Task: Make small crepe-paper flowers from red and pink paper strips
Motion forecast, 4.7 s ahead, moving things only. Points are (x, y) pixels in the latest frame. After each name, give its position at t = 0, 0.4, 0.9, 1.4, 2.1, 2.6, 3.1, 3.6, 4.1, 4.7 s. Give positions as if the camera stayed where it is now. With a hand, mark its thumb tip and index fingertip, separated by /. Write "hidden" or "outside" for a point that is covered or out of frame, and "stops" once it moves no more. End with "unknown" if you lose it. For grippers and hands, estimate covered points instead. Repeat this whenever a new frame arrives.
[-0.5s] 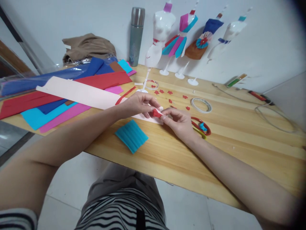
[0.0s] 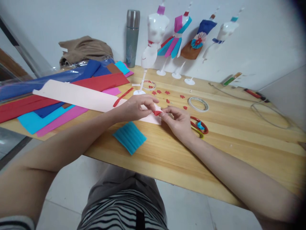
left hand: (150, 112)/(153, 114) (159, 119)/(154, 113) (156, 117)/(155, 114) (155, 113)/(151, 115) (154, 114)/(148, 118) (154, 114)/(148, 117) (154, 114)/(146, 114) (155, 117)/(156, 115) (151, 113)/(149, 117) (155, 118)/(149, 120)

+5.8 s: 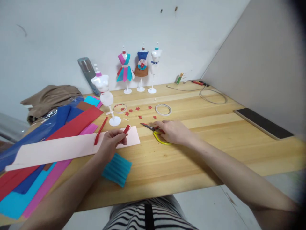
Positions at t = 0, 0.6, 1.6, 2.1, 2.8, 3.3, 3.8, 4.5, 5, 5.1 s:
folded red and pink paper strip: (126, 130) (140, 103) (154, 115) (152, 119) (146, 112) (150, 108) (151, 112) (151, 112) (149, 110) (147, 110)
red and yellow handled scissors: (157, 132) (157, 109) (172, 116) (168, 118) (168, 118) (163, 125) (163, 124) (162, 126) (165, 125) (165, 123)
left hand: (127, 134)/(126, 138) (143, 106)/(140, 110) (149, 116)/(152, 120) (151, 121)/(154, 124) (144, 113)/(148, 116) (145, 109)/(143, 118) (144, 112)/(143, 120) (145, 113)/(142, 121) (144, 111)/(142, 119) (145, 111)/(145, 118)
right hand: (161, 132)/(153, 125) (161, 115)/(149, 107) (158, 120)/(164, 114) (155, 120)/(161, 116) (156, 121)/(159, 116) (152, 125)/(152, 127) (153, 123)/(154, 131) (151, 125)/(159, 133) (154, 121)/(160, 134) (155, 120)/(158, 131)

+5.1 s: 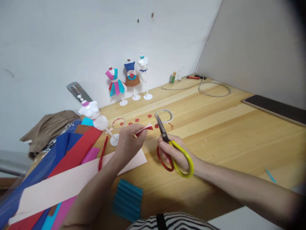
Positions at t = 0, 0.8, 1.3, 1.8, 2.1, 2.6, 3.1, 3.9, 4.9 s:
folded red and pink paper strip: (145, 128) (153, 141) (153, 135) (152, 133) (151, 132) (145, 130) (148, 135) stops
red and yellow handled scissors: (169, 143) (173, 142) (177, 137) (176, 136) (172, 138) (169, 140) (166, 144) (167, 144) (168, 145)
left hand: (144, 130)/(146, 137) (152, 142)/(154, 150) (162, 141)/(158, 138) (158, 134)/(156, 136) (158, 134)/(155, 137) (152, 133)/(147, 132) (158, 138)/(151, 138) (151, 140)/(149, 141) (151, 141)/(150, 143)
right hand: (156, 141)/(163, 151) (155, 145)/(159, 137) (159, 139)/(164, 132) (158, 139)/(164, 133) (155, 143)/(160, 138) (157, 149)/(158, 134) (154, 149)/(159, 139) (156, 146)/(165, 145) (168, 141)/(165, 144)

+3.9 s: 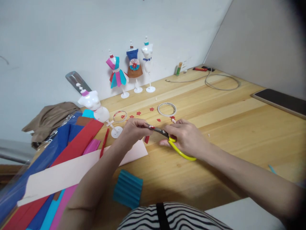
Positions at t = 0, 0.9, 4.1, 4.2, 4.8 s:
folded red and pink paper strip: (149, 128) (149, 129) (134, 127) (135, 129) (127, 128)
red and yellow handled scissors: (170, 137) (170, 138) (188, 143) stops
small teal paper scraps: hidden hidden (261, 209) (233, 199) hidden
left hand: (153, 133)/(151, 134) (153, 134)/(152, 135) (143, 124)/(138, 121) (144, 127)/(138, 123) (133, 125)/(128, 122)
right hand: (158, 139)/(167, 138) (170, 134)/(167, 137) (262, 198)/(255, 217) (228, 191)/(224, 205) unknown

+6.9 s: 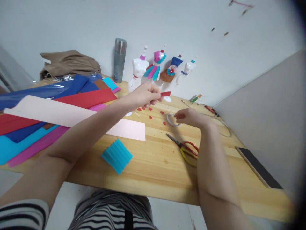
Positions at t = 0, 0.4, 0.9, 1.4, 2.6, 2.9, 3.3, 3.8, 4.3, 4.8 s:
folded red and pink paper strip: (165, 94) (167, 92) (159, 88) (165, 84) (165, 74) (179, 87) (179, 92) (172, 89) (167, 85) (167, 82)
white tape roll: (173, 119) (168, 116) (175, 109) (175, 114) (183, 106) (179, 110) (179, 111) (177, 113) (177, 116) (174, 118)
left hand: (160, 97)/(160, 102) (164, 94)/(162, 102) (161, 91)/(158, 96) (164, 90)/(162, 94) (162, 78)/(163, 88) (175, 89)/(177, 94) (173, 93)/(174, 102) (168, 92)/(170, 100) (163, 89)/(166, 98) (163, 88)/(166, 96)
right hand: (178, 120)/(176, 119) (170, 121)/(173, 120) (190, 114)/(184, 110) (182, 97)/(178, 103) (176, 110)/(174, 96) (171, 112)/(170, 97) (170, 108)/(167, 97) (175, 110)/(166, 98) (174, 109)/(164, 104) (169, 106)/(170, 99)

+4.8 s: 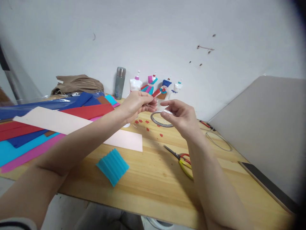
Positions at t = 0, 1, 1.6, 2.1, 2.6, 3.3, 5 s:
folded red and pink paper strip: (156, 93) (160, 98) (162, 105) (158, 108) (155, 100) (156, 98) hidden
white tape roll: (162, 119) (165, 117) (163, 118) (161, 118) (165, 116) (160, 114) (149, 122)
left hand: (154, 98)/(156, 103) (156, 101)/(158, 108) (156, 106)/(155, 115) (151, 109)/(150, 116) (152, 104)/(153, 109) (152, 100)/(150, 109) unknown
right hand: (160, 113)/(161, 108) (164, 114)/(163, 116) (161, 114)/(160, 117) (158, 115)/(155, 117) (164, 111)/(164, 114) (164, 108)/(165, 112) (159, 107)/(161, 109)

